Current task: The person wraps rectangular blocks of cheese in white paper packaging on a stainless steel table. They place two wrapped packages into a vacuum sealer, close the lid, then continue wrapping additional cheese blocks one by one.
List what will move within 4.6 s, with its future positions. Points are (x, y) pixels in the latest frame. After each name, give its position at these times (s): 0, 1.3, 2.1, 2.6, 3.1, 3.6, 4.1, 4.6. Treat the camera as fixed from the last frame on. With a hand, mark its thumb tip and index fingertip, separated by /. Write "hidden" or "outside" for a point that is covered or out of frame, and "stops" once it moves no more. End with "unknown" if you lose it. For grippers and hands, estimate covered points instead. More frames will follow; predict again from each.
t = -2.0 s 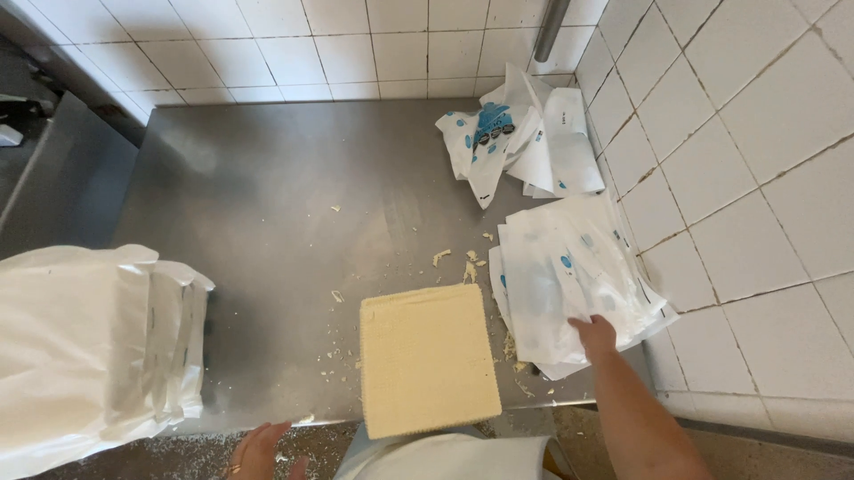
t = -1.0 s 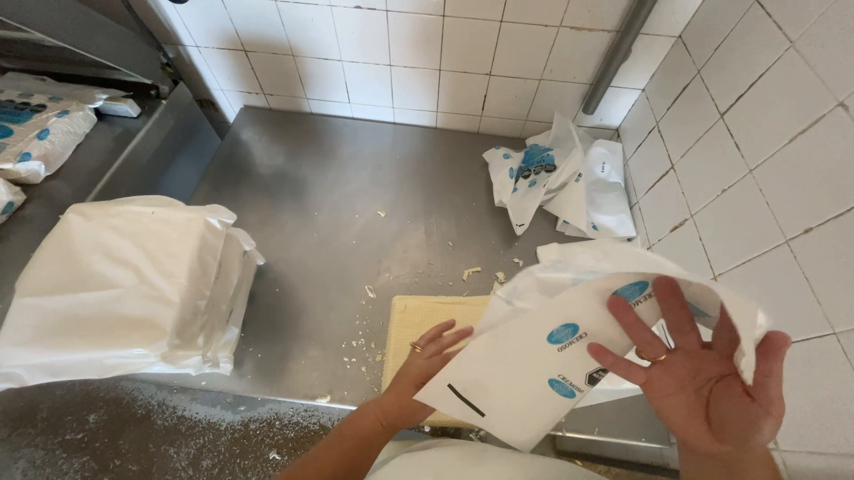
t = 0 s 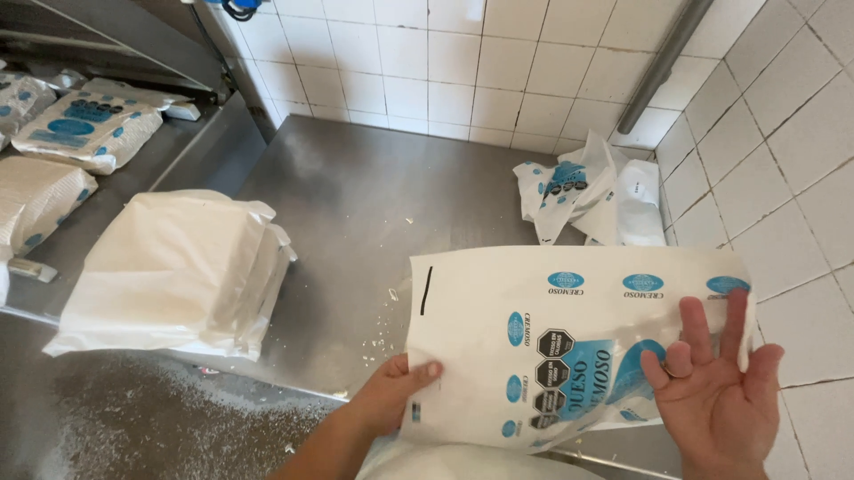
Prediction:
white cheese bag with blue print: (567, 344) (543, 298) (310, 307) (328, 322) (341, 348) (341, 359) (338, 367) (342, 373)
left hand: (438, 368)/(443, 367) (422, 325)/(434, 309) (334, 324)/(353, 331) (357, 322)/(367, 332) (376, 347)/(381, 359) (380, 355)/(382, 366) (383, 366)/(383, 380) (382, 374)/(382, 388)
right hand: (775, 348)/(738, 298) (631, 334)/(644, 324) (523, 375)/(528, 377) (520, 380)/(522, 383) (524, 378)/(527, 381) (517, 391)/(521, 385) (520, 371)/(533, 385) (513, 376)/(527, 390)

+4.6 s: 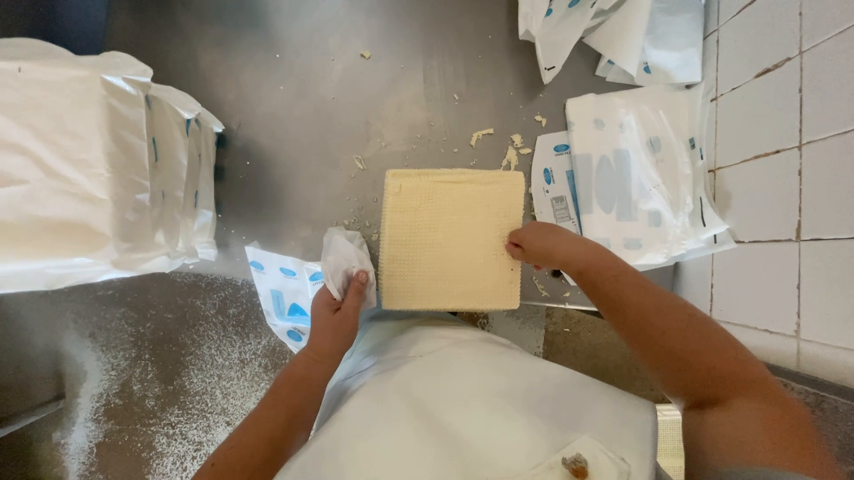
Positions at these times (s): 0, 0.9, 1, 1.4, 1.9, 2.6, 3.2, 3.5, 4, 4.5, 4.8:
white cheese bag with blue print: (314, 280) (319, 287) (319, 289) (314, 292) (317, 288) (317, 286) (290, 292) (302, 311) (298, 278) (312, 253) (312, 252)
pale yellow cheese block: (451, 240) (451, 240) (451, 240) (451, 240) (451, 240) (451, 240) (451, 242) (455, 246) (475, 232) (479, 257) (475, 243)
left hand: (361, 275)/(365, 286) (370, 279)/(374, 281) (368, 281)/(370, 283) (360, 284)/(364, 292) (363, 283)/(366, 290) (362, 284)/(366, 293) (399, 326)/(372, 306) (404, 322)/(381, 302) (403, 288)/(384, 241) (421, 293)/(391, 240) (425, 284)/(393, 228)
right hand: (510, 249)/(525, 261) (515, 277)/(524, 276) (523, 286)/(531, 280) (551, 330)/(555, 306) (517, 262)/(533, 277) (556, 314)/(562, 297) (498, 203)/(515, 186) (484, 198)/(505, 180) (523, 267)/(556, 178) (522, 302)/(530, 206) (442, 254)/(470, 266)

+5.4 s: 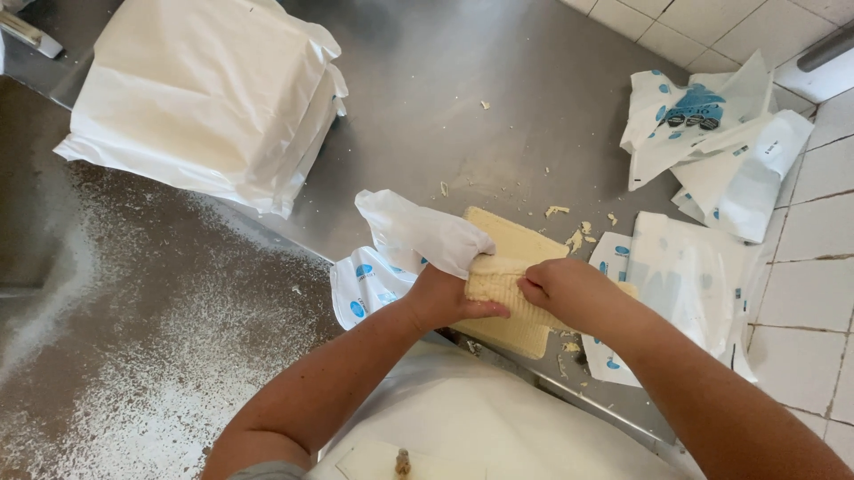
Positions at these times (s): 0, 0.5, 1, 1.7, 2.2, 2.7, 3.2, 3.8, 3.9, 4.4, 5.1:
white cheese bag with blue print: (407, 249) (408, 253) (399, 275) (454, 226) (404, 254) (400, 262) (398, 259) (445, 247) (477, 246) (532, 278) (516, 291)
pale yellow cheese block: (540, 291) (542, 311) (526, 330) (535, 335) (522, 345) (512, 336) (507, 331) (532, 330) (549, 333) (536, 346) (542, 345)
left hand: (504, 314)/(489, 250) (494, 325)/(484, 259) (471, 379)/(464, 307) (473, 292)/(479, 272) (449, 328)/(449, 308) (451, 332)/(450, 308) (451, 321)/(448, 301) (468, 304)/(444, 306) (493, 319)/(463, 316) (446, 355)/(457, 318) (451, 356)/(452, 333)
right hand: (523, 285)/(542, 304) (634, 341)/(632, 322) (588, 445)/(601, 457) (563, 286)/(568, 251) (468, 315)/(472, 318) (469, 326)/(472, 328) (482, 304)/(483, 309) (614, 407)/(624, 370) (615, 351)/(638, 305) (615, 318)/(639, 315) (610, 409)/(613, 374)

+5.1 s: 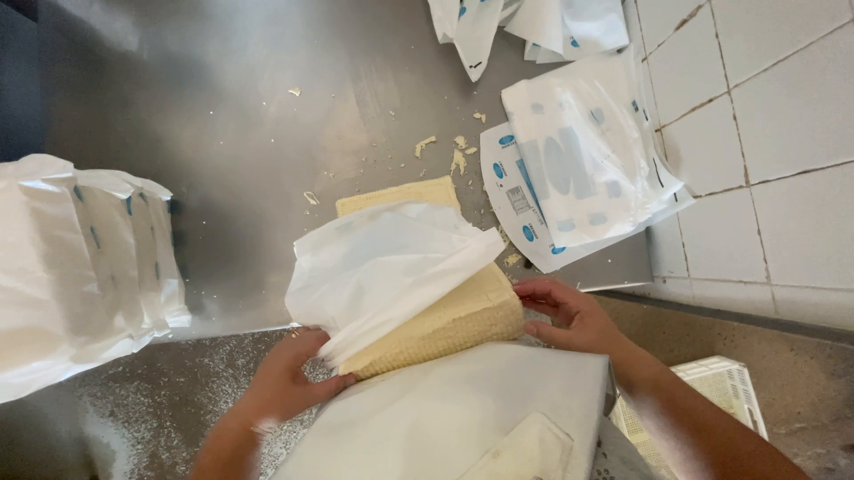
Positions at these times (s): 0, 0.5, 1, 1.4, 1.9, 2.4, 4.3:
white cheese bag with blue print: (387, 273) (386, 271) (383, 274) (380, 274) (398, 249) (405, 207) (28, 276)
pale yellow cheese block: (427, 313) (426, 311) (425, 314) (426, 319) (412, 314) (419, 253) outside
left hand: (355, 377)/(349, 353) (356, 377)/(342, 362) (354, 379)/(345, 355) (353, 380)/(333, 370) (346, 376)/(340, 361) (341, 322)/(332, 297) outside
right hand: (526, 327)/(516, 290) (527, 335)/(519, 285) (549, 320)/(575, 323) (474, 276)/(452, 241) (490, 307)/(506, 290) (517, 266)/(518, 230) (10, 318)/(82, 262)

